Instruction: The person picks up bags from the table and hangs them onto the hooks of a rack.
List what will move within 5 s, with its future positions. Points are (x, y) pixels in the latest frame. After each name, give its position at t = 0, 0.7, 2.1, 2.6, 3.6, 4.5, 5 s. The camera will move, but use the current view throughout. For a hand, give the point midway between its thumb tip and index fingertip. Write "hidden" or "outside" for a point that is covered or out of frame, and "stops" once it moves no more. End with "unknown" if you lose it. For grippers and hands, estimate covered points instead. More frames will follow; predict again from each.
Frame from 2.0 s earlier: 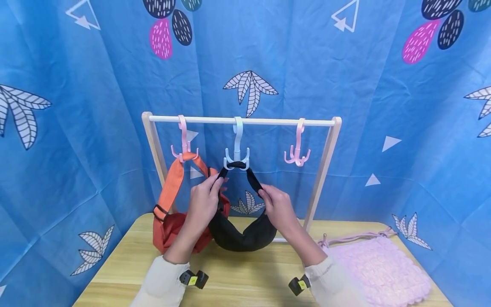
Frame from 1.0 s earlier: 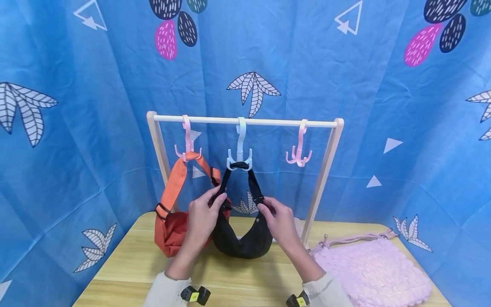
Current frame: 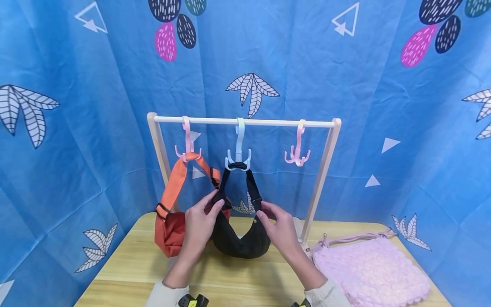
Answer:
left hand: (217, 196) (211, 203) (208, 217) (216, 221) (239, 234) (262, 256) (276, 265)
right hand: (256, 208) (262, 215) (270, 230) (274, 235) (289, 245) (315, 254) (328, 254)

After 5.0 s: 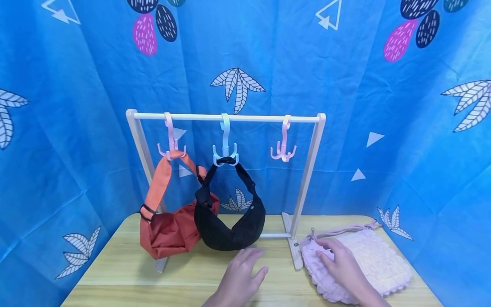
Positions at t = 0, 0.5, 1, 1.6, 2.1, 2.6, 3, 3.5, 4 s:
left hand: (264, 262) (276, 265) (284, 268) (295, 268) (303, 266) (310, 261) (315, 259) (323, 259) (329, 256)
right hand: (315, 248) (326, 244) (333, 237) (337, 236) (334, 231) (330, 232) (327, 233) (330, 235) (331, 235)

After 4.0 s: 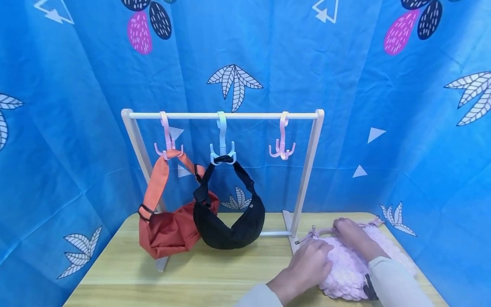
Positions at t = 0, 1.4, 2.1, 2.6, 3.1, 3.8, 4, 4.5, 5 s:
pink quilted handbag: (354, 263) (351, 269) (344, 284) (340, 290) (316, 288) (299, 278) (295, 271) (293, 247) (287, 239)
left hand: (329, 254) (330, 242) (330, 246) (326, 247) (305, 234) (289, 217) (286, 211) (282, 195) (276, 170)
right hand: (332, 232) (339, 237) (339, 247) (338, 250) (337, 246) (315, 226) (314, 218) (311, 193) (309, 174)

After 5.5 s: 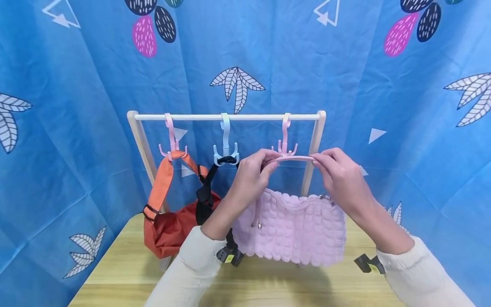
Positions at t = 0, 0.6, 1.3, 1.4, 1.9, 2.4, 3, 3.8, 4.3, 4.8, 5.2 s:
pink quilted handbag: (290, 229) (286, 220) (284, 217) (284, 218) (283, 219) (283, 225) (282, 230) (281, 234) stops
left hand: (275, 160) (271, 149) (268, 143) (267, 142) (266, 143) (267, 150) (269, 157) (271, 166) (269, 171) (266, 175) (264, 178)
right hand: (310, 162) (307, 153) (302, 149) (302, 149) (299, 150) (300, 155) (298, 162) (294, 167) (294, 168) (297, 171) (300, 176)

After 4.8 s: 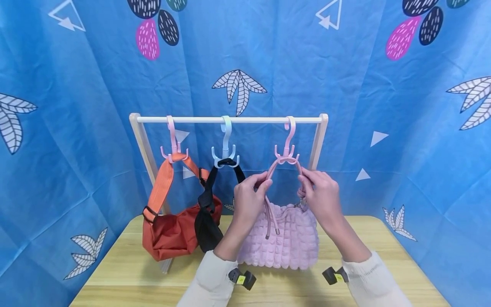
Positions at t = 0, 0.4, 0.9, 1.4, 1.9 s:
left hand: (267, 177) (266, 179) (265, 183) (263, 187) (258, 191)
right hand: (298, 173) (301, 178) (305, 181) (305, 184) (305, 187)

